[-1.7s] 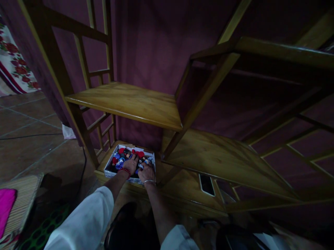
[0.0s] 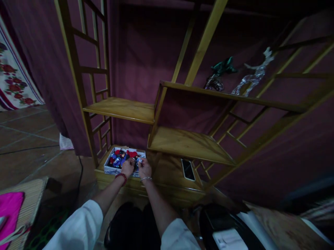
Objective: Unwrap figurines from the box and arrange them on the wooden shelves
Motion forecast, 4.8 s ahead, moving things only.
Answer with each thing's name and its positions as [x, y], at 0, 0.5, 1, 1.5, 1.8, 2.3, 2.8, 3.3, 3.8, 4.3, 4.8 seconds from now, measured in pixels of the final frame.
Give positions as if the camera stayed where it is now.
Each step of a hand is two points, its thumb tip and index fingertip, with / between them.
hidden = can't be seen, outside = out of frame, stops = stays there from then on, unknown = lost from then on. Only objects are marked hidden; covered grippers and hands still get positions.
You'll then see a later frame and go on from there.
small white figurine with dark base: [139, 162] [143, 171] [149, 186] [153, 198] [156, 204] [151, 215] [147, 215] [148, 212] [145, 211] [145, 215] [147, 223]
left hand: [133, 162]/[135, 162] [138, 172]/[137, 171] [142, 188]/[141, 184] [146, 201]/[145, 198] [149, 208]/[148, 207] [147, 214]/[147, 216] [138, 213]/[143, 216] [138, 213]/[144, 213] [136, 212]/[141, 214] [135, 213]/[141, 214] [137, 217]/[143, 219]
right hand: [140, 162]/[140, 159] [145, 170]/[145, 165] [151, 184]/[153, 176] [154, 199]/[156, 188] [158, 207]/[158, 195] [154, 221]/[152, 209] [150, 220]/[149, 207] [150, 215]/[151, 201] [147, 216]/[145, 200] [147, 223]/[145, 209] [149, 234]/[143, 223]

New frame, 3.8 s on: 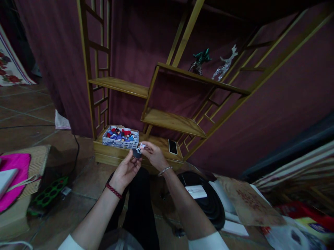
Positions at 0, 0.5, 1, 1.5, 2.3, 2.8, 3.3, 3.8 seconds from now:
small white figurine with dark base: [139, 150] [139, 151] [140, 154] [139, 154] [138, 155] [137, 156] stops
left hand: [133, 151]/[136, 152] [132, 152]/[136, 152] [133, 154]/[137, 154] [132, 154]/[137, 155] [132, 156]/[136, 156] [131, 156]/[135, 155] [130, 156]/[135, 157] [130, 158]/[136, 159]
right hand: [141, 151]/[139, 144] [141, 153]/[139, 147] [142, 156]/[138, 152] [140, 157]/[136, 154] [138, 158]/[138, 154] [137, 158]/[137, 154] [137, 159]/[135, 153] [137, 161]/[135, 156]

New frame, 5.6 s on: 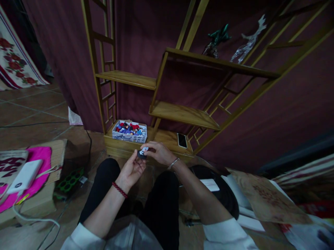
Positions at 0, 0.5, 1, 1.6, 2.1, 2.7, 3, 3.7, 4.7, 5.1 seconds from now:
left hand: [138, 151]/[141, 153] [140, 152]/[144, 152] [142, 152]/[146, 152] [144, 153]/[148, 153] [144, 153]/[148, 153] [143, 151]/[145, 150] [142, 151]/[145, 149] [141, 150]/[146, 150] [141, 151]/[145, 152] [139, 151]/[143, 151]
right hand: [144, 152]/[140, 149] [146, 152]/[143, 149] [148, 153]/[145, 145] [151, 154]/[147, 148] [150, 154]/[147, 151] [148, 151]/[144, 145] [147, 152]/[144, 148] [148, 151]/[145, 144] [147, 153]/[144, 147] [145, 154]/[142, 145]

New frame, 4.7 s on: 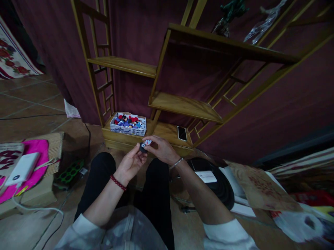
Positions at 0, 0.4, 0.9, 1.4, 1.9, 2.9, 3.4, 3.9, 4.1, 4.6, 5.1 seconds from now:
small white figurine with dark base: [145, 145] [143, 144] [141, 142] [141, 142] [143, 143] [144, 145] [145, 146] [144, 147] [143, 148] [147, 151] [159, 143]
left hand: [139, 145]/[143, 145] [136, 144]/[141, 144] [136, 143]/[140, 143] [136, 143]/[140, 143] [138, 145]/[142, 144] [139, 146]/[143, 146] [140, 146]/[145, 146] [138, 148]/[143, 146] [137, 148]/[143, 147] [141, 151]/[147, 150] [154, 144]/[158, 142]
right hand: [145, 147]/[142, 140] [142, 147]/[140, 138] [144, 145]/[142, 141] [144, 145]/[142, 139] [145, 147]/[143, 140] [147, 148]/[144, 144] [148, 150]/[146, 143] [147, 151]/[144, 144] [145, 152]/[143, 146] [149, 157]/[146, 144] [162, 147]/[158, 142]

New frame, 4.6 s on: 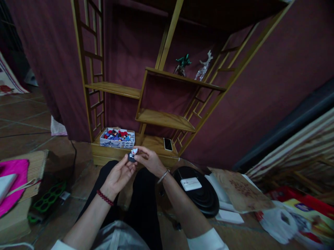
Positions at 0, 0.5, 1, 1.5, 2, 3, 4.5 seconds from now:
small white figurine with dark base: [133, 155] [143, 148] [149, 134] [152, 127] [154, 123] [157, 116] [154, 112]
left hand: [129, 156]/[133, 155] [139, 150]/[142, 148] [145, 136]/[147, 134] [149, 128]/[149, 128] [150, 127]/[151, 124] [153, 120]/[156, 116] [151, 116]/[152, 112]
right hand: [134, 158]/[132, 149] [144, 150]/[142, 147] [148, 139]/[146, 132] [151, 130]/[150, 125] [153, 127]/[152, 123] [155, 119]/[156, 115] [153, 114]/[154, 112]

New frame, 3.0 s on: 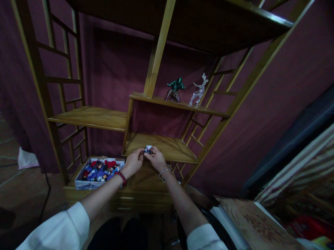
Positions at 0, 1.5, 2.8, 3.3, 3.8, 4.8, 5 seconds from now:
small white figurine with dark base: [148, 150] [145, 139] stops
left hand: [142, 157]/[146, 151] [142, 146]/[143, 140] stops
right hand: [145, 154]/[147, 148] [144, 142]/[145, 138] stops

